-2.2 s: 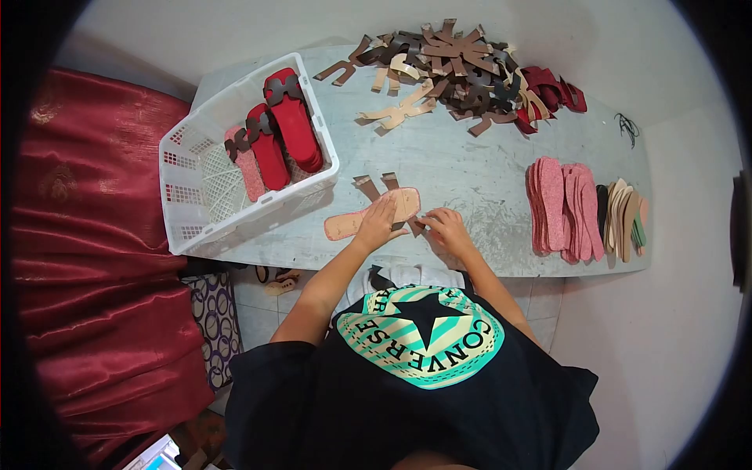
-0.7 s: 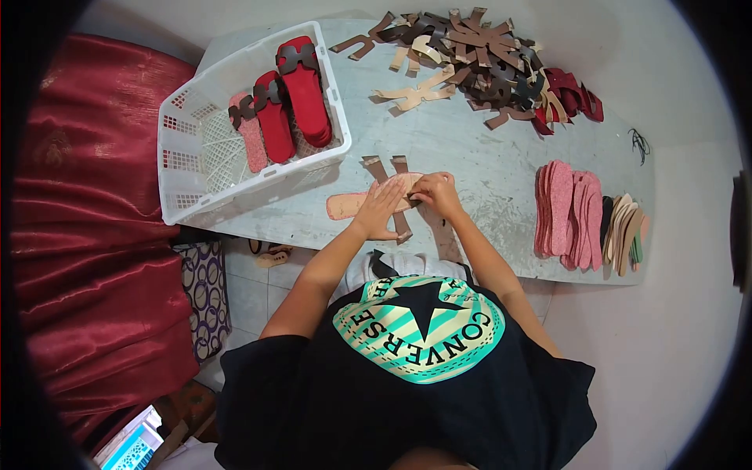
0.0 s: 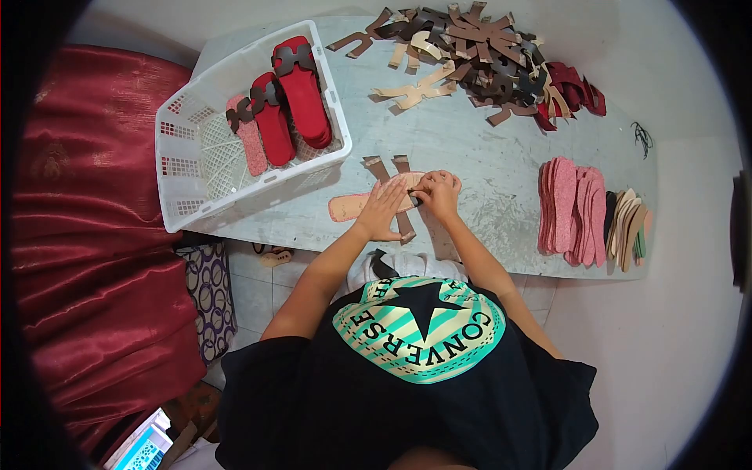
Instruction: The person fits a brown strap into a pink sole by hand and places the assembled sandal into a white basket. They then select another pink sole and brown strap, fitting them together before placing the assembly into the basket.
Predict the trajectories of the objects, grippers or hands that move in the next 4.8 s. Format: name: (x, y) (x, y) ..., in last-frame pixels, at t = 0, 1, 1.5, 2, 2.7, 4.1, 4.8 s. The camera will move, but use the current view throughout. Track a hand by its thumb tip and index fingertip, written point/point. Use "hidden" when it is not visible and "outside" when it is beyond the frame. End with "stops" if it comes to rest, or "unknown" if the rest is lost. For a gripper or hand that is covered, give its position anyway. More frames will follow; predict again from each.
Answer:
left hand: (405, 237)/(405, 188) (404, 237)/(409, 187) (403, 236)/(409, 187) (395, 231)/(409, 189) (400, 169)/(402, 158) (403, 190)/(404, 188) (404, 193)/(408, 188)
right hand: (415, 195)/(419, 191) (415, 193)/(429, 174) (414, 201)/(447, 168) (415, 201)/(458, 168) stops

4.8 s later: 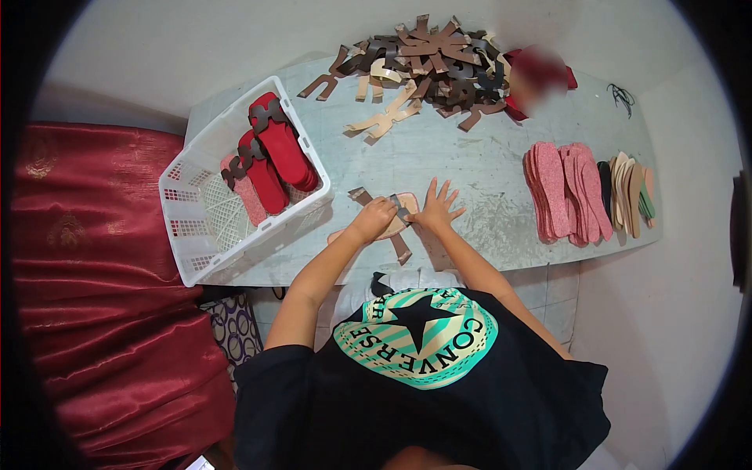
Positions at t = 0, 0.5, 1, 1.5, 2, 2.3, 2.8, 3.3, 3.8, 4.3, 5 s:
left hand: (392, 215)/(395, 210) (391, 218)/(396, 207) (395, 223)/(396, 209) (393, 231)/(394, 209) (408, 264)/(389, 217) (412, 265)/(386, 221) (397, 247)/(394, 239) (385, 224)/(381, 221) (384, 214)/(378, 210) (385, 212)/(379, 211) (384, 212)/(371, 210)

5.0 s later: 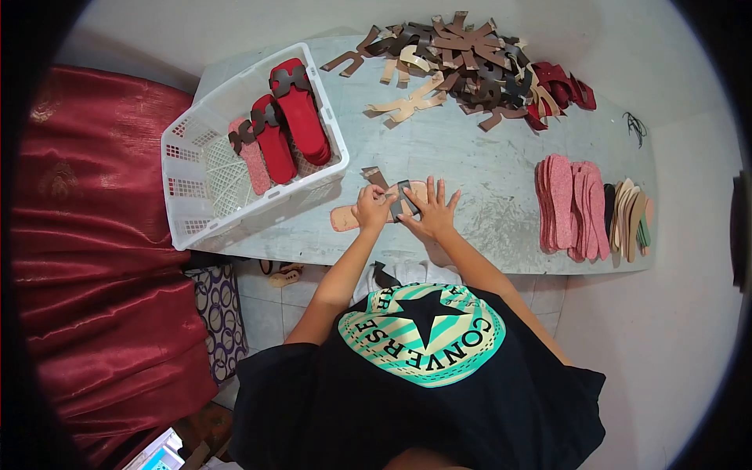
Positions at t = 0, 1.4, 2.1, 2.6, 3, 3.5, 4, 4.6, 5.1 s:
left hand: (395, 198)/(382, 193) (379, 180)/(380, 176) (390, 198)/(391, 195) (390, 207)/(394, 202) (392, 210)/(396, 205) (394, 217)/(395, 208) (391, 218)/(396, 210) (400, 225)/(399, 207) (389, 217)/(394, 199)

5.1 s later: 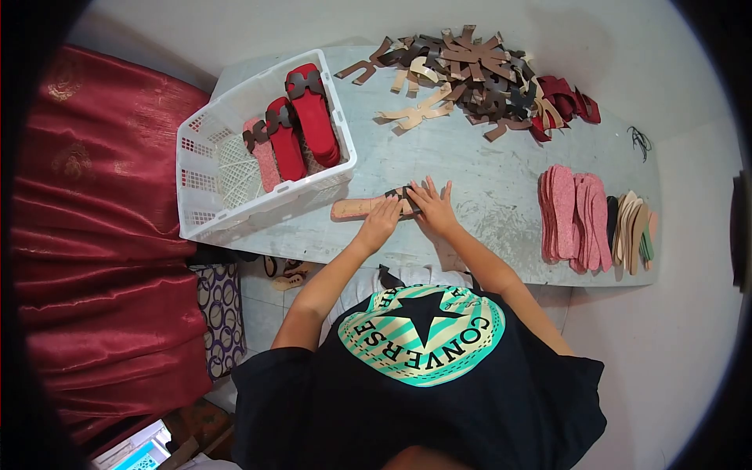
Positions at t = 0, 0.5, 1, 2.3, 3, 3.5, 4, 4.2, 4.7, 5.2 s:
pink speckled sole: (378, 207) (378, 206) (371, 223) (244, 141) (268, 154) (265, 154) (268, 155) (270, 157) (269, 157) (259, 153)
dark brown H-shaped strap: (402, 200) (401, 199) (395, 215) (233, 118) (261, 136) (260, 138) (265, 139) (268, 142) (267, 141) (256, 136)
left hand: (393, 220)/(399, 202) (399, 211)/(402, 199) (398, 229)/(412, 215) (221, 123)/(220, 120) (255, 138)/(251, 135) (256, 141)/(251, 138) (260, 142)/(253, 141) (261, 144)/(257, 144) (255, 143)/(252, 154) (251, 138)/(247, 146)
right hand: (413, 216)/(407, 190) (419, 206)/(409, 191) (419, 219)/(410, 207) (289, 174)/(279, 157) (260, 182)/(257, 176) (272, 192)/(271, 183) (275, 189)/(275, 183) (276, 188)/(274, 181) (277, 188)/(274, 181) (272, 186)/(262, 180)

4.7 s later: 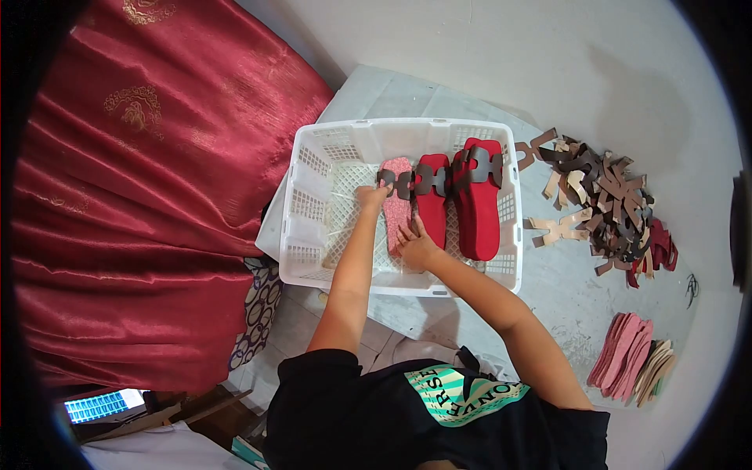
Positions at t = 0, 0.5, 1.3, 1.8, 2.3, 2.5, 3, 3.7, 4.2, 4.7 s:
pink speckled sole: (620, 351) (620, 351) (620, 351) (620, 351) (620, 351) (619, 352) (614, 363) (591, 333) (568, 304) (553, 282)
left hand: (383, 181)/(374, 190) (391, 184)/(378, 187) (480, 221)/(476, 217) (582, 324)/(587, 319) (591, 376)/(598, 372) (592, 380)/(599, 373) (602, 362)/(593, 347) (591, 319)/(592, 320) (568, 319)/(565, 295) (561, 289)/(556, 271)
right hand: (404, 255)/(399, 241) (408, 260)/(395, 244) (508, 294)/(503, 279) (587, 353)/(593, 344) (601, 383)/(614, 382) (603, 381)/(618, 380) (592, 385)/(609, 387) (566, 376)/(588, 377) (550, 361)/(575, 353) (572, 329)/(581, 320)

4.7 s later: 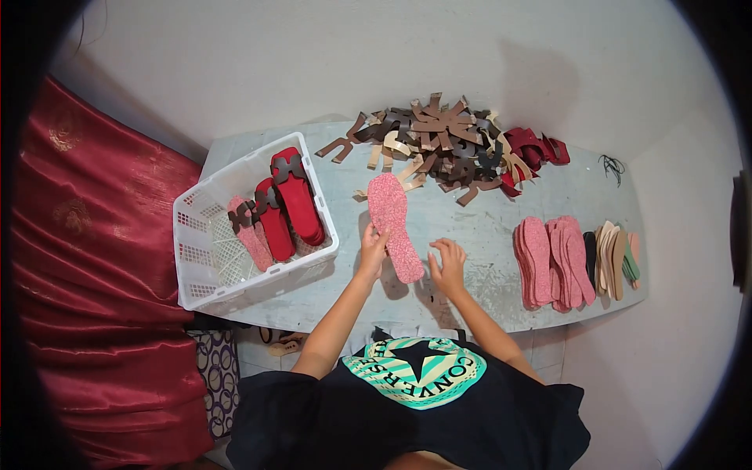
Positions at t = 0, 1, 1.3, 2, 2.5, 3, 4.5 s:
pink speckled sole: (394, 228) (408, 235) (406, 235) (393, 258) (396, 275) (397, 288) (402, 291)
dark brown H-shaped strap: hidden (455, 171) (450, 170) (444, 244) (436, 266) (417, 260) (416, 259)
left hand: (388, 226)/(382, 216) (403, 235)/(398, 224) (400, 235)/(394, 224) (388, 254)/(386, 242) (394, 267)/(399, 255) (396, 282)/(402, 265) (407, 274)/(413, 262)
right hand: (430, 257)/(433, 244) (456, 181)/(452, 172) (457, 172)/(454, 164) (453, 257)/(451, 235) (465, 285)/(445, 262) (449, 277)/(437, 253) (456, 269)/(454, 259)

